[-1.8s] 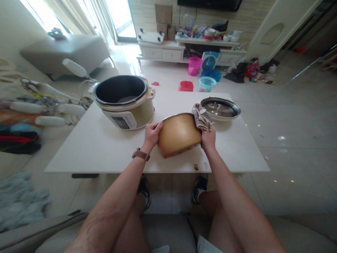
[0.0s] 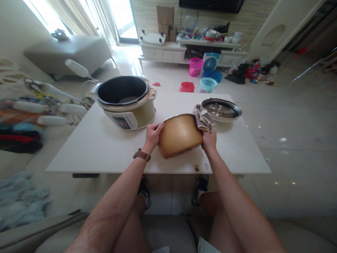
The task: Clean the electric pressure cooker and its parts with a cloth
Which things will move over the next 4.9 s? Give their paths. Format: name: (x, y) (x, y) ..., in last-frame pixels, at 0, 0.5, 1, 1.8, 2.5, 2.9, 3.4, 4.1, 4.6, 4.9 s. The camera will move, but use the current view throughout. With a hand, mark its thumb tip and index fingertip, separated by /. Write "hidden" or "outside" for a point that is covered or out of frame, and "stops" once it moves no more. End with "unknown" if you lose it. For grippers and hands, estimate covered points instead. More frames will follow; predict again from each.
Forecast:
brown patterned cloth: (204, 119) (204, 118) (185, 125) (206, 117) (204, 117) stops
right hand: (201, 126)/(201, 122) (203, 127)/(200, 124) (189, 137)/(184, 124) (204, 125)/(202, 124) (203, 125)/(200, 125) (203, 125)/(200, 126) (203, 125)/(200, 126) (203, 126)/(200, 125) stops

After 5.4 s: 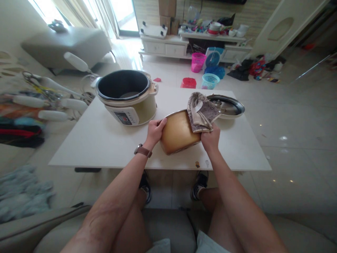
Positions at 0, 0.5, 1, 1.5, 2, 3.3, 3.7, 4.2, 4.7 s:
brown patterned cloth: (202, 113) (192, 117) (207, 112) (208, 113) (187, 121) (190, 122) (196, 117) (208, 118) (183, 124)
right hand: (202, 126)/(200, 125) (198, 129)/(196, 117) (207, 122)/(203, 123) (208, 122)/(205, 120) (193, 132)/(189, 119) (194, 134)/(192, 128) (202, 128)/(199, 117) (205, 121)/(204, 119) (189, 135)/(185, 129)

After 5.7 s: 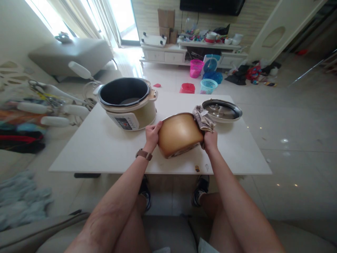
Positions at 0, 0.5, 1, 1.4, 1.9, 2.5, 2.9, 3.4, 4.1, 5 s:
golden inner pot: (181, 135) (176, 131) (172, 127) (169, 128) (177, 130) (181, 131) (183, 133) (183, 135) (182, 135) hidden
brown patterned cloth: (204, 119) (177, 128) (194, 120) (186, 128) (208, 116) (220, 115) (223, 118) (216, 118) (213, 119) (174, 132)
right hand: (204, 125)/(202, 122) (178, 145)/(174, 136) (192, 133)/(194, 123) (183, 145)/(188, 132) (203, 127)/(204, 121) (227, 119)/(227, 113) (240, 118)/(233, 111) (233, 118)/(226, 111) (232, 117)/(222, 111) (195, 116)/(189, 116)

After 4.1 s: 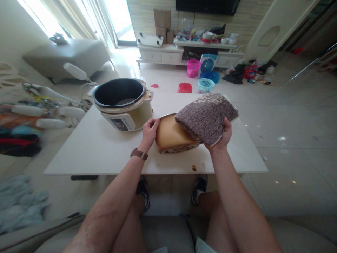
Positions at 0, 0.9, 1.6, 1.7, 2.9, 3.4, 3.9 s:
golden inner pot: (177, 134) hidden (177, 139) (178, 141) (185, 140) (183, 139) (177, 138)
brown patterned cloth: (207, 118) (168, 131) (166, 126) (170, 128) (170, 128) (170, 127) (154, 122)
left hand: (161, 118)/(159, 126) (150, 124)/(155, 128) (168, 140)/(173, 124) (173, 143)/(180, 126) (171, 138)/(170, 128) (172, 141)/(175, 130) (158, 128)/(159, 125)
right hand: (226, 116)/(216, 110) (188, 115)/(183, 116) (185, 121)/(184, 121) (188, 119)/(189, 126) (196, 117)/(200, 133) stops

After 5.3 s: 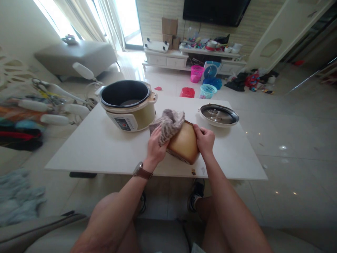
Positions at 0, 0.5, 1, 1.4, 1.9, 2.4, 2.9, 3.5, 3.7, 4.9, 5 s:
brown patterned cloth: (168, 126) (162, 122) (168, 127) (172, 129) (155, 124) (170, 125) (155, 122) (162, 121) (153, 122) (156, 123) (159, 123)
left hand: (171, 137)/(171, 130) (162, 129)/(162, 126) (169, 138)/(169, 127) (174, 142)/(174, 129) (157, 129)/(159, 127) (170, 135)/(169, 126) (156, 128)/(158, 127) (161, 129)/(162, 126) (157, 128)/(159, 128) (157, 129)/(160, 127) (159, 131)/(161, 126)

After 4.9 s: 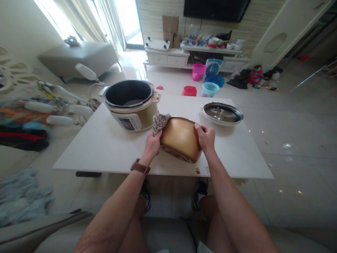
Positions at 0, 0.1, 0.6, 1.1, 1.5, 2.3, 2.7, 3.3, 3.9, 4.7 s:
brown patterned cloth: (160, 123) (163, 122) (166, 122) (164, 122) (168, 123) (165, 124) (156, 124) (171, 124) (159, 123) (160, 123)
left hand: (162, 129)/(163, 127) (164, 131)/(165, 126) (165, 131)/(165, 126) (164, 131)/(165, 126) (167, 133)/(166, 124) (164, 134)/(164, 126) (161, 130)/(162, 131) (171, 135)/(171, 123) (162, 130)/(163, 127) (163, 128)/(165, 126)

